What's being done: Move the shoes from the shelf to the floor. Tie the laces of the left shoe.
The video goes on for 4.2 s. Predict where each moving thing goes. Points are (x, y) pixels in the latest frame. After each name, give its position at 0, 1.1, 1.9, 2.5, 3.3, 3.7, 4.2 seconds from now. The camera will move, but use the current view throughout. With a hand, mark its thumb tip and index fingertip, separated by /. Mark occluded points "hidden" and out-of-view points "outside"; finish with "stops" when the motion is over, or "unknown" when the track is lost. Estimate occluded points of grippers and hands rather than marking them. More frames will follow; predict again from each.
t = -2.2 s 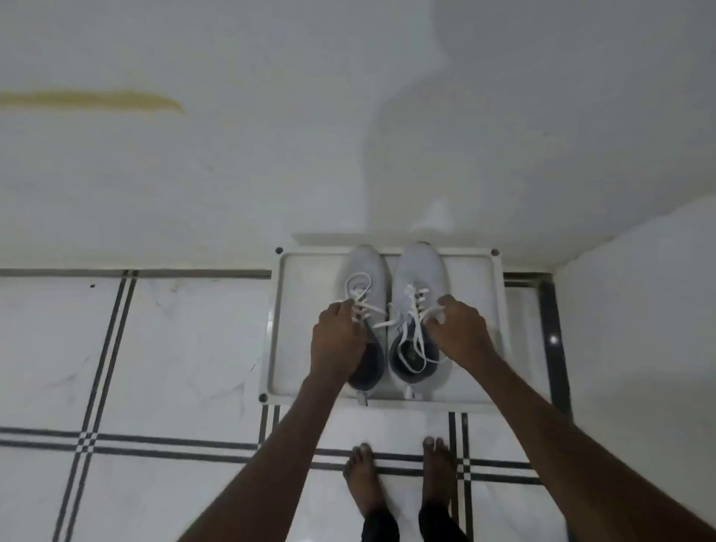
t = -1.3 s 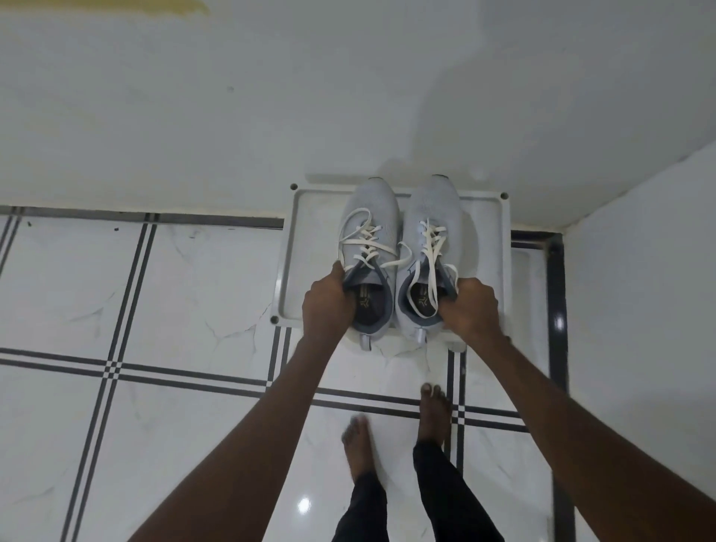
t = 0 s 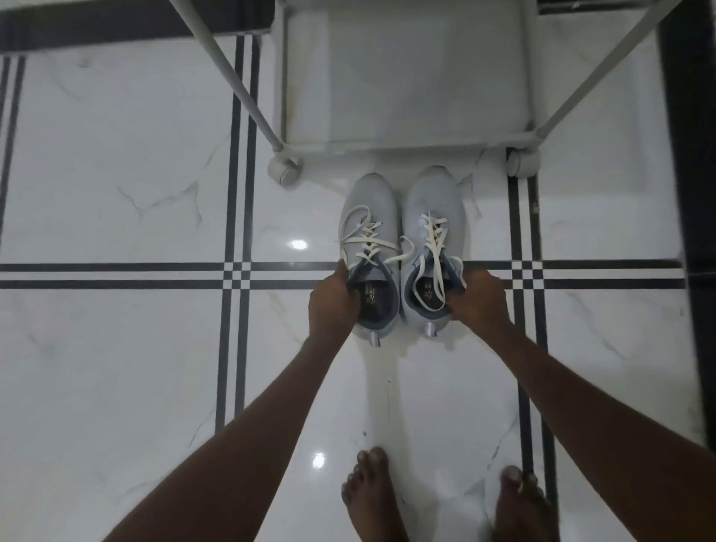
gray sneaker with white laces: (371, 255) (370, 263) (313, 263) (315, 266) (314, 274) (306, 281) (307, 282)
gray sneaker with white laces: (432, 250) (409, 264) stops
left hand: (348, 286)/(347, 268) (370, 286)/(352, 256) (294, 270)/(293, 266) (284, 274)/(286, 270) (283, 280)/(281, 290) (255, 236)/(262, 251) (321, 235)/(327, 226)
right hand: (451, 294)/(455, 300) (388, 260)/(384, 263) (334, 254)/(335, 255) (350, 260)/(349, 259) (351, 267)/(356, 272) (320, 235)/(337, 243) (286, 189)/(292, 200)

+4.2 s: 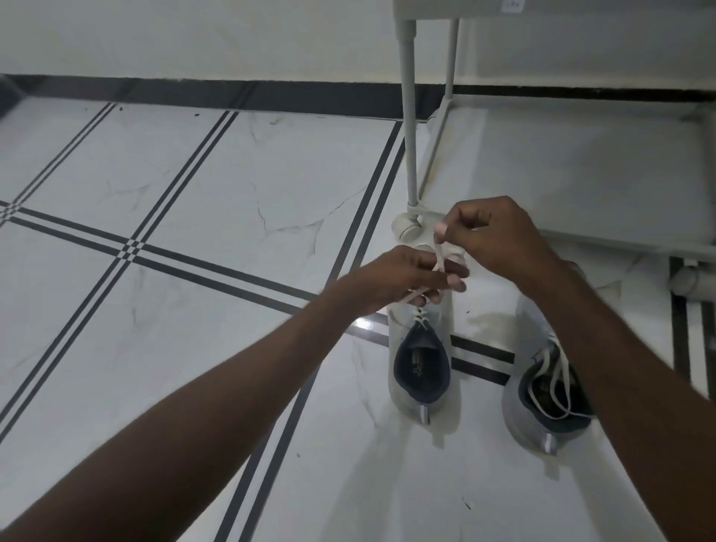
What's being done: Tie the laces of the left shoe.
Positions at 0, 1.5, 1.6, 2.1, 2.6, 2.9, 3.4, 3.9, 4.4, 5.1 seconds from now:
left hand: (451, 284)/(457, 279) (407, 286)/(428, 268) (413, 285)/(420, 274) (409, 281)/(413, 276) (407, 327)/(405, 311) (396, 329)/(393, 318) (403, 335)/(407, 332) (394, 333)/(392, 331) (385, 345)/(383, 349) (421, 303)/(419, 312)
right hand: (437, 222)/(439, 236) (433, 292)/(422, 291) (431, 297)/(416, 291) (461, 294)/(460, 287) (439, 332)/(426, 320) (455, 336)/(450, 333) (442, 338)/(437, 332) (456, 354)/(449, 336) (452, 346)/(458, 345) (427, 312)/(427, 313)

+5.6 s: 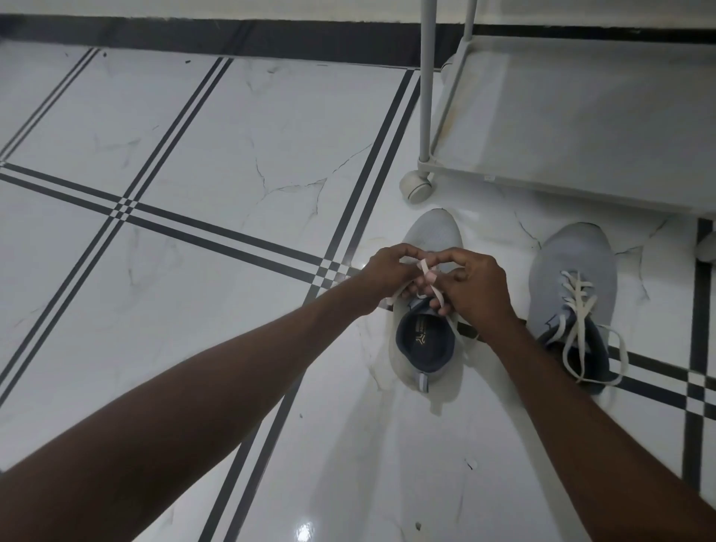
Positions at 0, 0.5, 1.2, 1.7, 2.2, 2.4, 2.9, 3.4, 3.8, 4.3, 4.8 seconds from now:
gray sneaker with white laces: (426, 304) (427, 302) (430, 302) (431, 304) (430, 295) (433, 293) stops
left hand: (425, 267)/(425, 264) (423, 273)/(429, 282) (431, 282)/(423, 282) (432, 277)/(426, 263) (423, 280)/(416, 281) (412, 289)/(410, 298) (402, 291)/(380, 301) (401, 296)/(394, 314) (401, 281)/(392, 294) (398, 308)/(384, 317) (429, 259)/(403, 271)
right hand: (431, 273)/(428, 265) (438, 273)/(430, 262) (438, 283)/(444, 274) (449, 274)/(436, 273) (451, 282)/(451, 282) (453, 287)/(458, 288) (452, 289)/(461, 292) (454, 287)/(464, 292) (459, 282)/(465, 288) (454, 282)/(465, 288) (474, 263)/(486, 253)

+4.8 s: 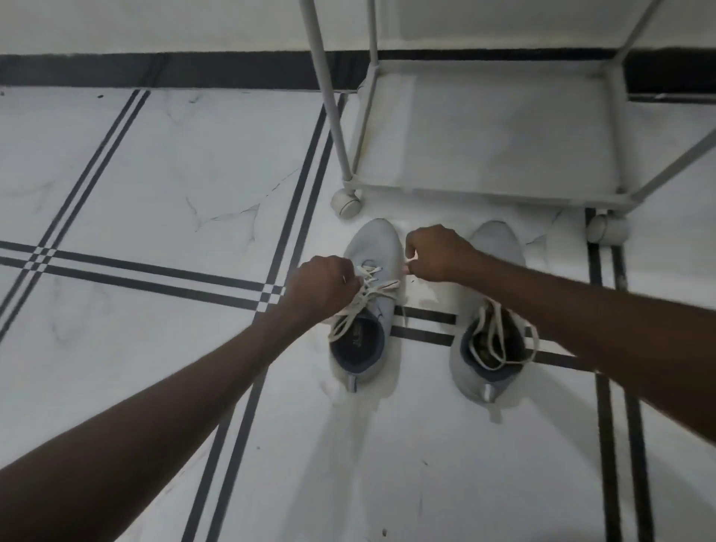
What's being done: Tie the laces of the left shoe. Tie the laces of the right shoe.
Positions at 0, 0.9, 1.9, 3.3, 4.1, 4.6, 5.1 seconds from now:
gray sneaker with white laces: (491, 313) (508, 307) (499, 312) (507, 316) (499, 313) stops
left hand: (358, 273)/(337, 287) (466, 294)/(472, 292) (456, 305)/(461, 308) (512, 287)/(508, 293) (490, 268)/(497, 266) (476, 267)/(468, 276) (444, 294)/(428, 266)
right hand: (401, 270)/(412, 259) (558, 306)/(556, 312) (531, 316)/(530, 321) (524, 248)/(523, 224) (506, 273)/(495, 271) (517, 283)/(520, 284) (537, 316)/(563, 315)

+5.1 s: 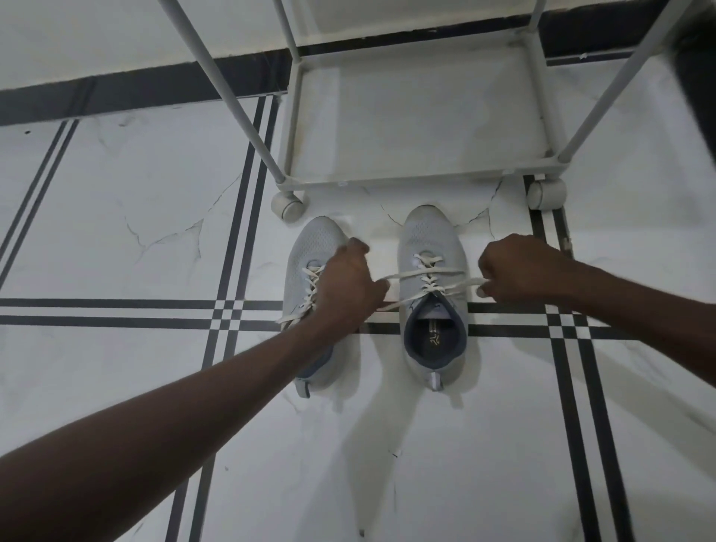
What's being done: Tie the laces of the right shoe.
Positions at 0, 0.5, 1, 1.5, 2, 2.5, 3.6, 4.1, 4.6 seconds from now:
gray sneaker with white laces: (432, 295) (433, 296) (433, 296) (432, 298) (431, 294) (438, 303) (449, 307) stops
left hand: (386, 282)/(368, 257) (418, 298)/(417, 297) (410, 298)/(415, 293) (403, 307)/(417, 291) (385, 297)/(392, 298) (410, 311)/(403, 324) (427, 287)/(433, 275) (436, 287)/(445, 288) (445, 286)/(443, 298)
right hand: (480, 291)/(503, 285) (461, 248)/(480, 252) (448, 294)/(432, 283) (448, 291)/(446, 292) (491, 296)/(473, 296) (478, 307)/(474, 308) (448, 287)/(438, 276) (453, 288)/(435, 273) (456, 296)/(454, 277)

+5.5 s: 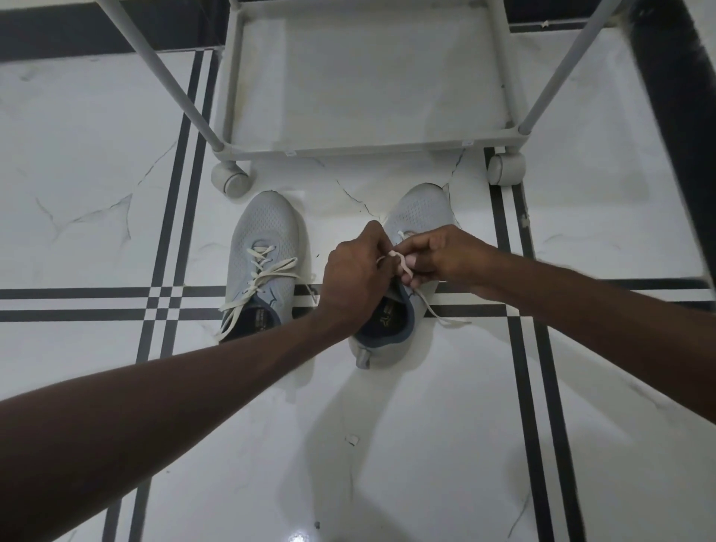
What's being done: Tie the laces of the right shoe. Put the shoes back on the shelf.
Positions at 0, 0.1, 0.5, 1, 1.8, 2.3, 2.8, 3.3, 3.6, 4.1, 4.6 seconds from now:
gray sneaker with white laces: (262, 279) (262, 279) (262, 279) (262, 279) (262, 279) (262, 279) (262, 279) (262, 285) (300, 274) (310, 259) hidden
gray sneaker with white laces: (401, 279) (400, 280) (397, 277) (404, 269) (405, 284) (398, 275) (405, 280) (401, 277) (374, 272) (409, 251) hidden
left hand: (392, 254)/(385, 253) (392, 255)/(387, 255) (385, 262)/(379, 263) (377, 271)/(372, 275) (367, 303)/(366, 302) (371, 292)/(358, 305) (385, 309)/(371, 318) (245, 345)/(243, 314) (277, 314)/(272, 308) (287, 315)/(278, 304) unknown
right hand: (409, 264)/(391, 261) (407, 267)/(393, 262) (396, 266)/(394, 261) (436, 257)/(432, 259) (433, 276)/(431, 275) (426, 259)/(426, 262) (422, 258)/(418, 261) (394, 328)/(428, 275) (393, 313)/(404, 287) (437, 315)/(441, 278) unknown

